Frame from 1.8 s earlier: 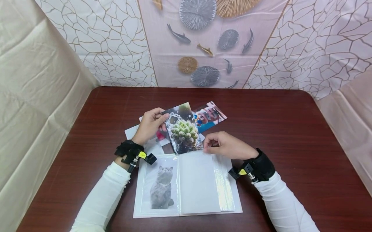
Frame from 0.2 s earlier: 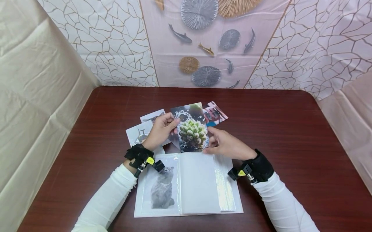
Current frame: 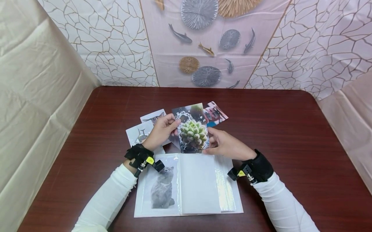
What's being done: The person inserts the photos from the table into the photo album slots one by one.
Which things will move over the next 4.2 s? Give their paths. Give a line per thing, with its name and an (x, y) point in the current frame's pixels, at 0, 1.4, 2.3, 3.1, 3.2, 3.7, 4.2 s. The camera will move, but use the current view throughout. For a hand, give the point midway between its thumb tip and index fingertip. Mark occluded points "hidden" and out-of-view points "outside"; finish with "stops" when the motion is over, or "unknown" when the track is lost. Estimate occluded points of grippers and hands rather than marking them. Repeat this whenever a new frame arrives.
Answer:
succulent plant photo: (191, 129) (193, 135) (193, 140) (194, 144) (194, 145) (195, 148) (194, 150)
right hand: (209, 146) (206, 139) (206, 140) (205, 138) (205, 138) (205, 139) (206, 135)

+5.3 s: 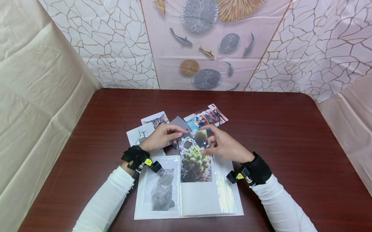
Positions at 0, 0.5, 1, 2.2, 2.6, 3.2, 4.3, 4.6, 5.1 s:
succulent plant photo: (195, 156) (196, 159) (195, 161) (196, 167) (196, 170) (197, 174) (199, 181) (198, 181) (190, 179)
left hand: (188, 133) (188, 135) (188, 137) (189, 142) (191, 145) (192, 147) (195, 151) (196, 151) (191, 150)
right hand: (204, 139) (204, 141) (203, 142) (203, 146) (204, 147) (204, 149) (204, 150) (203, 146) (198, 145)

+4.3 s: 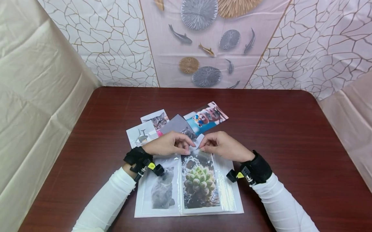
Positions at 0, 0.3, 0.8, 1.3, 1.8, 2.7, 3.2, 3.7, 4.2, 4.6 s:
succulent plant photo: (199, 180) (198, 179) (190, 177) hidden hidden hidden hidden hidden hidden hidden
hamster with sunglasses photo: (206, 118) (206, 118) (206, 118) (206, 118) (206, 118) (202, 121) (201, 121) (210, 124) (198, 118) (184, 129)
left hand: (195, 149) (196, 149) (191, 149) (179, 145) (167, 149) (157, 155) (156, 155) (157, 155) stops
right hand: (204, 148) (203, 144) (198, 143) (198, 144) (199, 143) (202, 119) (199, 117) (208, 115) (208, 109) (194, 119)

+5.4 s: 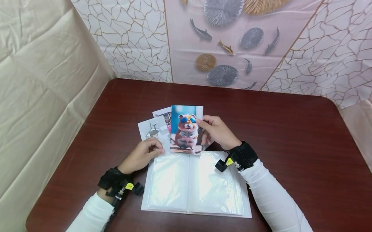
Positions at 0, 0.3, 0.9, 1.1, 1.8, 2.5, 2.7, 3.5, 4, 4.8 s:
hamster with sunglasses photo: (187, 130) (186, 127) (179, 127) (180, 125) (179, 126) (175, 128) (175, 128) (174, 131) (175, 131) (174, 137)
right hand: (201, 125) (201, 123) (196, 122) (196, 121) (195, 122) (192, 124) (191, 125) (189, 124) (189, 117) (188, 122)

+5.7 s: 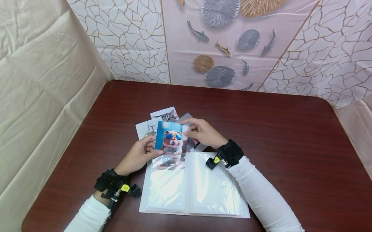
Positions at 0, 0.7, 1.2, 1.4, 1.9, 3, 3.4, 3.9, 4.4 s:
hamster with sunglasses photo: (171, 146) (171, 151) (171, 152) (171, 153) (171, 154) (170, 161) (169, 163) (169, 166) (168, 169)
left hand: (166, 147) (165, 146) (166, 144) (165, 141) (165, 139) (165, 143) (165, 144) (167, 145) (167, 147)
right hand: (185, 128) (185, 132) (185, 134) (185, 135) (185, 136) (185, 140) (184, 142) (184, 143) (184, 145)

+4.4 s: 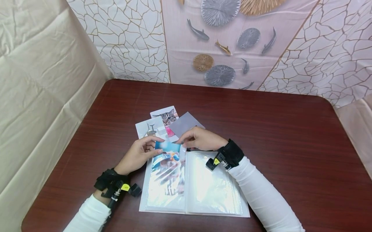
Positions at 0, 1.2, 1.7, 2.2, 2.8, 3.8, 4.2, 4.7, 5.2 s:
hamster with sunglasses photo: (168, 168) (167, 175) (167, 178) stops
pale photo of white cat with Gemini symbol: (151, 132) (151, 132) (151, 132) (151, 132) (151, 132) (159, 137) (156, 132) (160, 116) (185, 121)
left hand: (167, 146) (167, 149) (167, 150) (167, 151) (157, 137) (149, 127) (145, 120) (144, 109) (166, 114)
right hand: (184, 145) (184, 146) (185, 147) (186, 148) (205, 154) (212, 155) (213, 155) (216, 152) (217, 153)

